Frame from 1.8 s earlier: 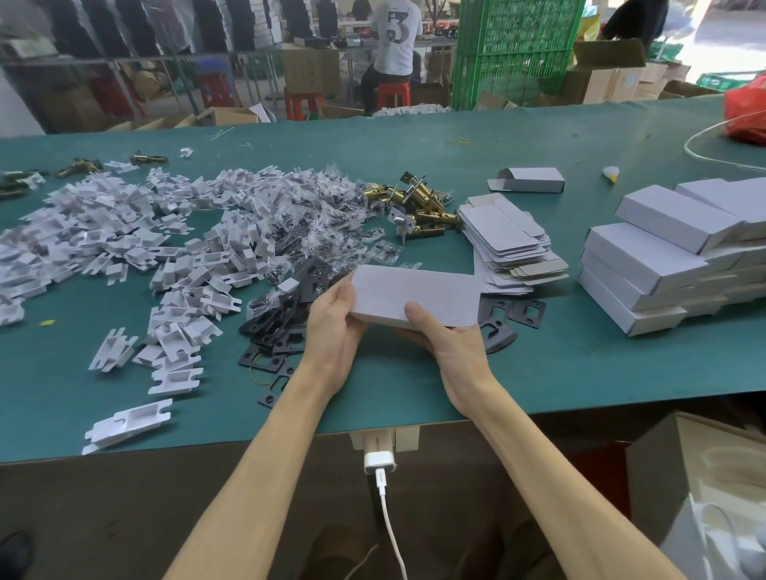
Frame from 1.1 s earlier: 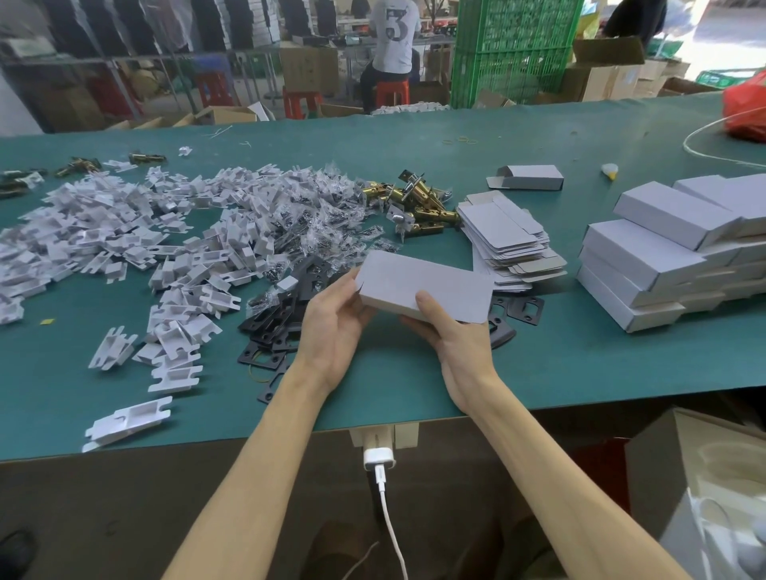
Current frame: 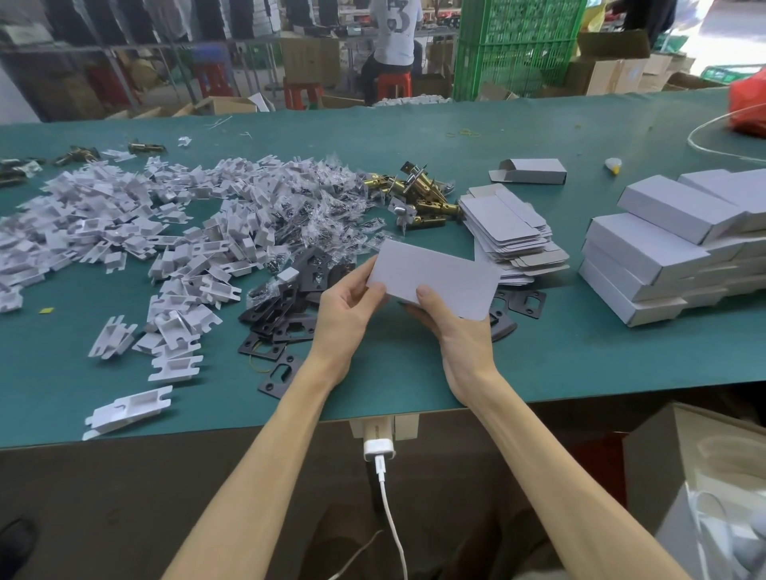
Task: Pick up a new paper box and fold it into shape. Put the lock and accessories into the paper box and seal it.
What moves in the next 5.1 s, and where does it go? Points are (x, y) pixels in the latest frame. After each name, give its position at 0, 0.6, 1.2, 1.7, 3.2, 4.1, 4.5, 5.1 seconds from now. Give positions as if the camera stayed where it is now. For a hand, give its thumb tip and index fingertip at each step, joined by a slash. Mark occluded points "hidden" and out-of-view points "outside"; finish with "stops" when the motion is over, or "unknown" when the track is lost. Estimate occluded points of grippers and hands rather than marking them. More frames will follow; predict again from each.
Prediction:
white paper box: (434, 281) (406, 279) (415, 278) (393, 267) (371, 245) (392, 249) (409, 270) (413, 282)
brass door latch: (438, 208) (438, 208) (438, 208) (438, 208) (422, 198) (425, 188) (421, 166) (382, 235)
left hand: (380, 285)/(378, 255) (355, 279)/(361, 255) (368, 271)/(395, 284) (406, 289)/(398, 275) (386, 258)/(378, 254) (403, 267)/(390, 250) (418, 294)/(410, 266) (421, 299)/(416, 275)
right hand: (420, 292)/(429, 275) (387, 307)/(417, 266) (390, 306)/(422, 272) (402, 300)/(416, 260) (437, 211)/(427, 194) (425, 181)/(441, 178) (432, 124)/(453, 118) (377, 229)/(389, 222)

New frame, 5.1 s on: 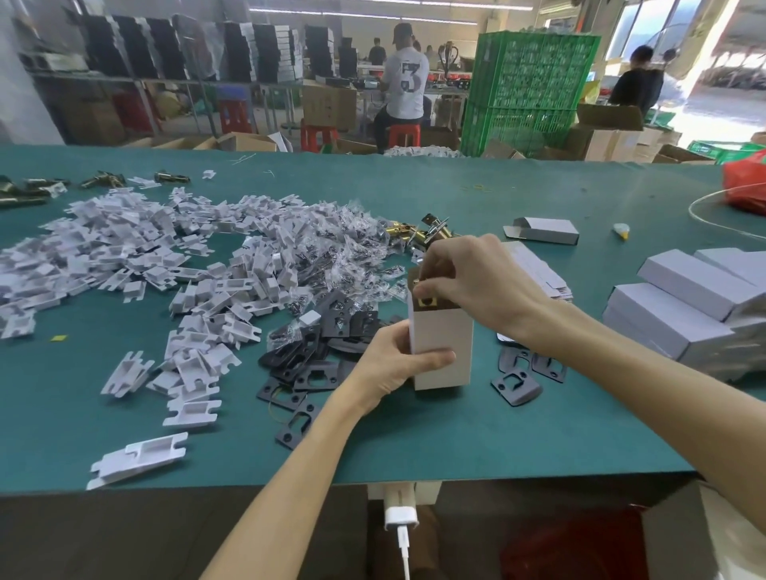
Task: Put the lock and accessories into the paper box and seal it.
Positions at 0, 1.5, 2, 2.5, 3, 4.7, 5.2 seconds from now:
white paper box: (440, 338) (441, 328) (420, 319) (399, 310) (411, 312) hidden hidden
white plastic insert: hidden hidden (249, 288) (374, 216) (402, 223) hidden hidden
right hand: (414, 286)/(426, 280) (253, 333)/(235, 313) (241, 317)/(251, 302) (378, 222)/(375, 212) (397, 233)/(409, 211) (285, 378)/(301, 352) (286, 372)/(303, 334)

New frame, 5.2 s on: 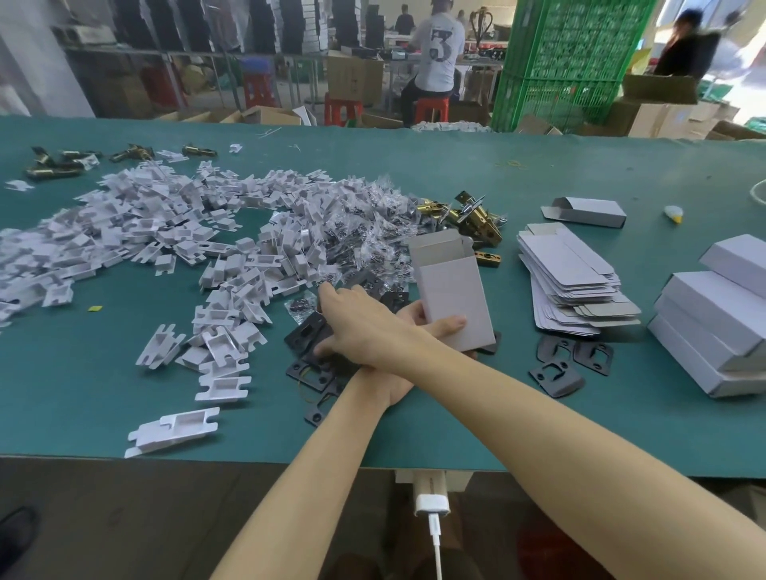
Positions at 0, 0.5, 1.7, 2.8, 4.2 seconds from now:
white paper box: hidden (460, 293) (457, 304) (429, 282) (461, 308)
black strike plate: (308, 334) (342, 270) hidden hidden hidden
right hand: (315, 351)/(333, 314) (354, 275)/(358, 258) (438, 239)/(457, 260) (429, 290)/(429, 283) (468, 225)/(477, 212)

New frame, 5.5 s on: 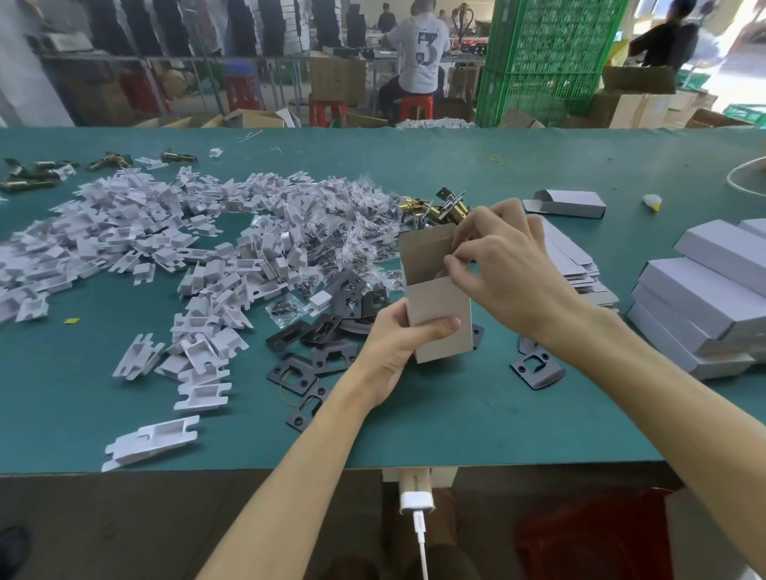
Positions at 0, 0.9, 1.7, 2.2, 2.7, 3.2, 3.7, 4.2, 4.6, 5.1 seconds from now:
white paper box: (438, 305) (439, 304) (439, 307) (447, 328) (445, 332) (445, 333) (444, 333) (445, 334) (437, 330) (443, 319)
small clear bag of screws: (445, 273) hidden (452, 259) (454, 277) hidden hidden hidden hidden hidden hidden
left hand: (456, 327)/(451, 301) (456, 317)/(450, 298) (427, 288)/(410, 244) (434, 296)/(437, 272) (443, 301)/(446, 270) (433, 290)/(441, 295) (426, 289)/(439, 277) (427, 291)/(437, 284) (417, 283)/(423, 284) (411, 289)/(414, 273)
right hand: (446, 253)/(456, 272) (441, 264)/(450, 241) (465, 283)/(469, 260) (473, 297)/(470, 280) (451, 311)/(458, 286) (465, 303)/(456, 286) (469, 300)/(458, 287) (446, 312)/(458, 282) (415, 336)/(435, 308) (473, 306)/(482, 301)

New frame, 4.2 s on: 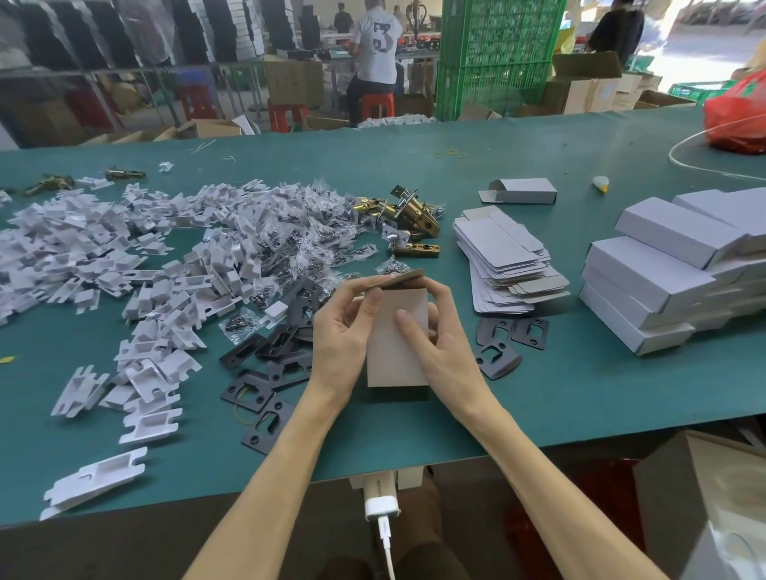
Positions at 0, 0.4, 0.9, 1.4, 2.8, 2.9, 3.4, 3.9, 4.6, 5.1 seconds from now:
white paper box: (397, 334) (390, 331) (396, 318) (407, 320) stops
left hand: (376, 292)/(386, 285) (366, 285)/(373, 285) (361, 291)/(364, 275) (365, 288)/(365, 285) (378, 302)/(365, 275) (379, 301)/(365, 274) (370, 305)/(360, 278) (372, 305)/(360, 280) (381, 307)/(364, 277) (378, 306)/(366, 277)
right hand: (396, 312)/(406, 280) (368, 339)/(388, 308) (421, 303)/(435, 296) (443, 296)/(434, 301) (433, 299)/(431, 298) (433, 300)/(432, 298) (429, 302)/(427, 297) (428, 302)/(426, 300) (436, 299)/(431, 300) (438, 298)/(431, 302)

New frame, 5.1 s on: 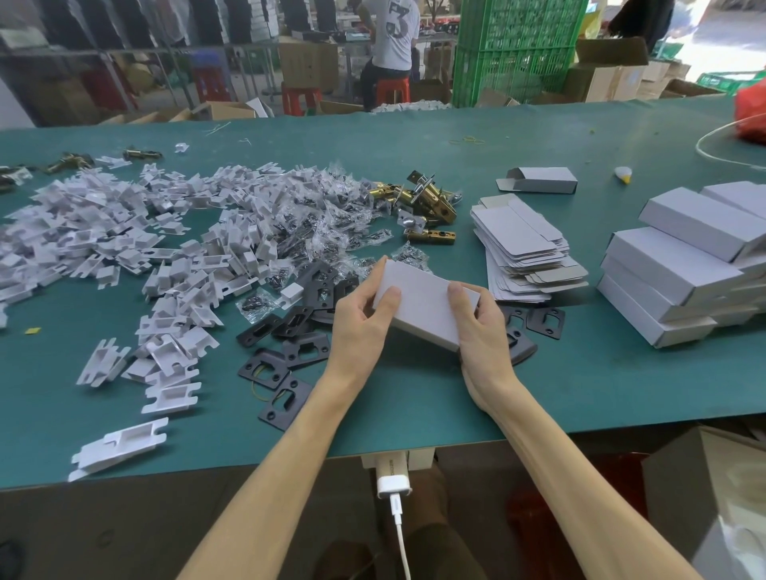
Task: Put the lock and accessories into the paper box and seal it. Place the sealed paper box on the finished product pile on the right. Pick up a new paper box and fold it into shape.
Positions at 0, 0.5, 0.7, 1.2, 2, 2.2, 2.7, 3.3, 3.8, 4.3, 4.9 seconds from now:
white paper box: (425, 304) (429, 299) (424, 302) (429, 304) (421, 306) (426, 310) (583, 220) (670, 234) (677, 237) stops
flat white paper box blank: (513, 226) (513, 226) (513, 226) (513, 226) (513, 226) (513, 226) (513, 226) (513, 226) (517, 225) (490, 200) (355, 279)
left hand: (394, 289)/(382, 261) (397, 290)/(387, 257) (383, 272)/(384, 257) (394, 285)/(391, 255) (380, 291)/(388, 269) (394, 291)/(399, 272) (407, 296)/(424, 285) (406, 302)/(422, 294) (402, 302)/(420, 294) (390, 292)/(407, 281) (359, 261)/(380, 247)
right hand: (455, 283)/(447, 288) (431, 295)/(450, 282) (427, 298)/(447, 268) (430, 298)/(445, 282) (390, 326)/(427, 276) (400, 321)/(419, 278) (558, 225)/(583, 207) (649, 248)/(634, 211) (511, 260)/(530, 242) (521, 206)/(525, 233) (423, 314)/(415, 301)

